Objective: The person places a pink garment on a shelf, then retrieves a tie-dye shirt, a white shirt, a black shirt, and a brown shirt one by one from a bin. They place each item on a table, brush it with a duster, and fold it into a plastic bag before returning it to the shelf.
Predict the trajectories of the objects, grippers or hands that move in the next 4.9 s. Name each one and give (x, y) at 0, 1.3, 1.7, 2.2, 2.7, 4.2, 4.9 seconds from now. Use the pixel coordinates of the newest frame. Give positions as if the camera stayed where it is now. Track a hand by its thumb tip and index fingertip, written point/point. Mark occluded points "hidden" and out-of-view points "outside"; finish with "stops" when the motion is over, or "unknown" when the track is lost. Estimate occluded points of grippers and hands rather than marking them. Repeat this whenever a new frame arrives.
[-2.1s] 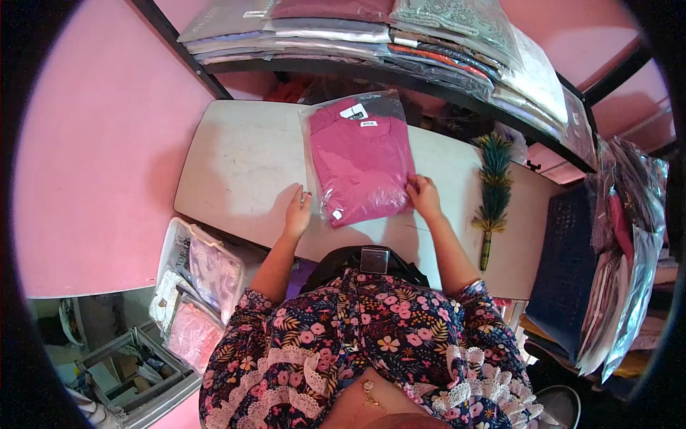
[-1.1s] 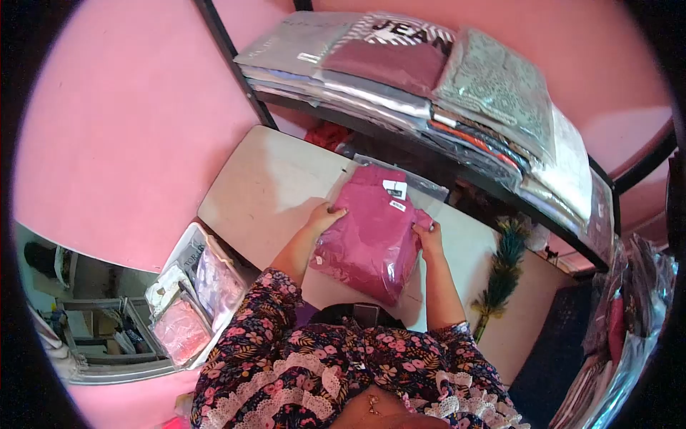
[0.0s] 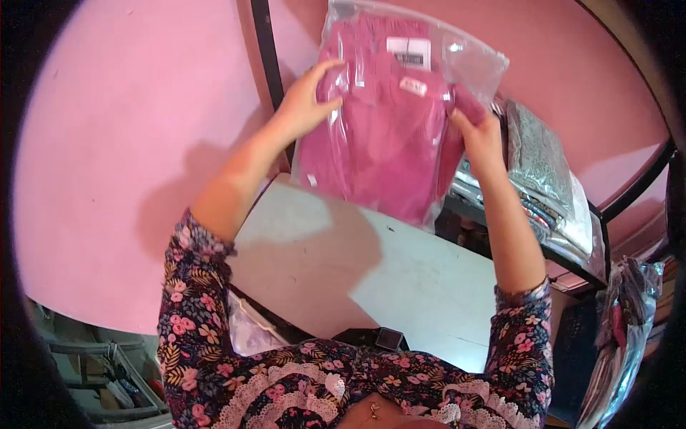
pink garment in clear plastic bag: (386, 118) (358, 92) (368, 87) stops
purple tie-dye garment in clear plastic bag: (249, 327) (249, 327) (249, 327) (249, 327) (249, 327) (266, 356) (295, 344)
left hand: (338, 101)/(343, 63) (329, 115)/(334, 89) (328, 241)/(328, 216) (342, 312)/(329, 290) (354, 366)/(344, 347) (244, 345)/(239, 332) (237, 336)/(233, 327)
right hand: (452, 112)/(450, 98) (412, 93)/(401, 74) (490, 216)/(493, 201) (461, 328)/(470, 315) (461, 325)/(470, 310) (466, 357)/(472, 348) (531, 350)/(537, 346)

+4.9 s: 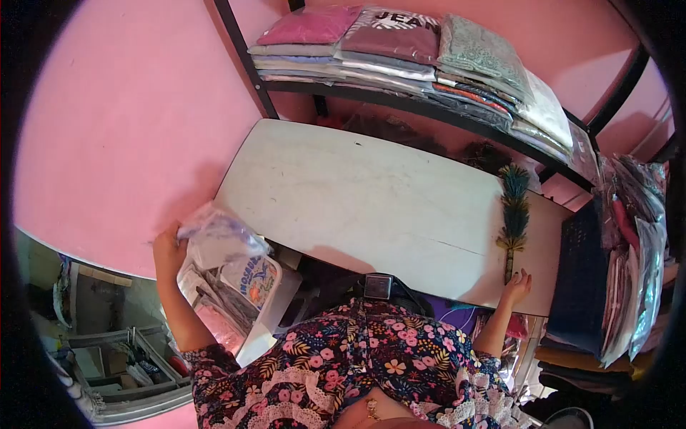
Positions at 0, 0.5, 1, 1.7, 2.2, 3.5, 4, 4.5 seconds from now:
purple tie-dye garment in clear plastic bag: (223, 236) (371, 167) (404, 200) stops
green and yellow feather duster: (513, 218) (507, 218) (507, 219) (439, 215) (395, 211) (388, 194) (386, 190) (445, 199)
left hand: (183, 238)/(179, 228) (317, 144)/(321, 134) (344, 223)/(335, 201) (372, 235)/(373, 207) (329, 234)/(316, 207) (339, 240)/(349, 223) (342, 239)/(350, 222) unknown
right hand: (516, 276)/(524, 270) (501, 274)/(510, 270) (497, 271)/(509, 262) (446, 274)/(453, 260) (414, 270)/(420, 257) (411, 249)/(415, 235) (413, 242)/(416, 227) (445, 253)/(452, 241)

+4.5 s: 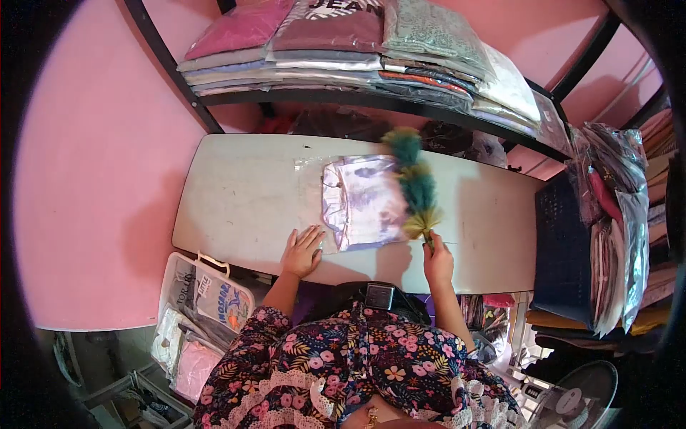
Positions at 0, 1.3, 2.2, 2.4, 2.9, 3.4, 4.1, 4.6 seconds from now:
green and yellow feather duster: (416, 191) (359, 225) (358, 222) (406, 194) (418, 196) (417, 196) (354, 205) (336, 207)
right hand: (427, 246)/(431, 233) (405, 272)/(404, 258) (407, 270)/(404, 255) (426, 253)/(431, 239) (428, 253)/(435, 240) (429, 257)/(433, 244) (393, 259)/(394, 243) (384, 249)/(381, 233)

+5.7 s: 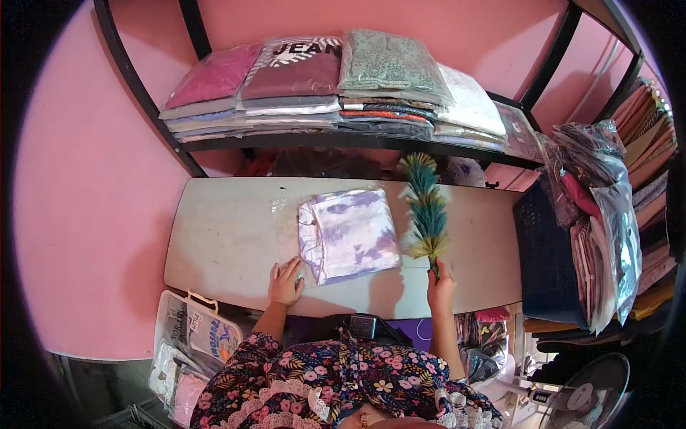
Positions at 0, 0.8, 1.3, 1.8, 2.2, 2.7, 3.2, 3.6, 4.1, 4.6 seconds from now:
purple tie-dye garment in clear plastic bag: (348, 235) (348, 235) (348, 235) (348, 235) (348, 235) (348, 235) (347, 235) (364, 203) (350, 226) (350, 226)
green and yellow feather duster: (428, 214) (377, 228) (337, 239) (347, 228) (353, 215) (433, 206) (433, 206) (433, 206) (440, 216) (355, 233)
left hand: (301, 281)/(300, 262) (301, 279)/(300, 261) (298, 279)/(300, 264) (302, 274)/(301, 255) (302, 254)/(300, 246) (298, 238)/(275, 215) (299, 232)/(296, 229) (296, 217)/(295, 215) (296, 271)/(298, 259) (296, 276)/(294, 262)
right hand: (429, 274)/(435, 260) (400, 284)/(403, 269) (379, 282)/(378, 269) (379, 276)/(378, 261) (388, 264)/(387, 251) (409, 217)/(418, 206) (377, 203)/(383, 197) (422, 213)/(424, 194) (440, 272)/(450, 256) (385, 285)/(385, 270)

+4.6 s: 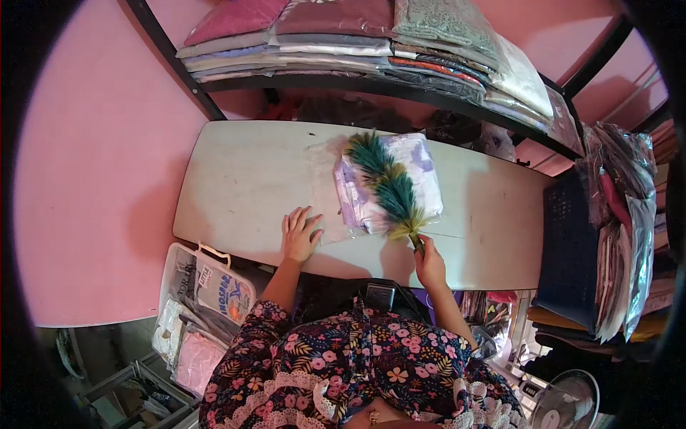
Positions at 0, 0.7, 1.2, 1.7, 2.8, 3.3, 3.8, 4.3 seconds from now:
purple tie-dye garment in clear plastic bag: (387, 183) (387, 183) (387, 183) (387, 183) (387, 183) (379, 181) (376, 205) (381, 194)
green and yellow feather duster: (391, 190) (369, 187) (405, 181) (385, 166) (477, 202) stops
left hand: (321, 232)/(320, 216) (314, 233)/(307, 209) (320, 238)/(327, 225) (318, 238)/(326, 226) (320, 236)/(326, 224) (336, 237)/(344, 224) (316, 197)/(307, 200) (329, 179)/(328, 179)
right hand: (419, 251)/(422, 236) (393, 244)/(394, 227) (416, 245)/(417, 231) (408, 222)/(409, 208) (472, 250)/(484, 238) (411, 212)/(413, 195) (402, 155)/(406, 152) (399, 135)/(401, 134)

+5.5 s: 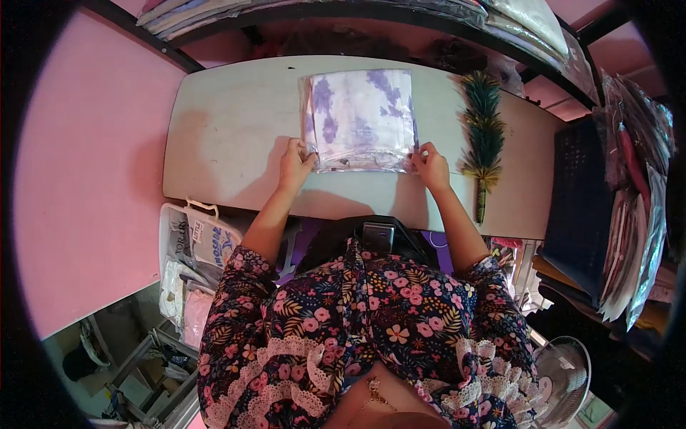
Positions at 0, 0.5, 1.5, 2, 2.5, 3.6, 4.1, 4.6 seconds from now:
purple tie-dye garment in clear plastic bag: (360, 120) (360, 124) (362, 106) (362, 156) (358, 157) (346, 147) (356, 148) (410, 69)
left hand: (315, 157)/(305, 145) (313, 169)/(320, 157) (292, 115)/(296, 110) (314, 109)/(312, 106) (316, 128)/(317, 119) (300, 132)/(298, 114) (304, 135)/(307, 117) (341, 74)/(345, 53)
right hand: (412, 155)/(419, 152) (416, 166)/(415, 152) (434, 118)/(436, 110) (415, 109)/(425, 102) (407, 131)/(408, 123) (397, 125)/(391, 121) (409, 125)/(403, 120) (493, 73)/(489, 65)

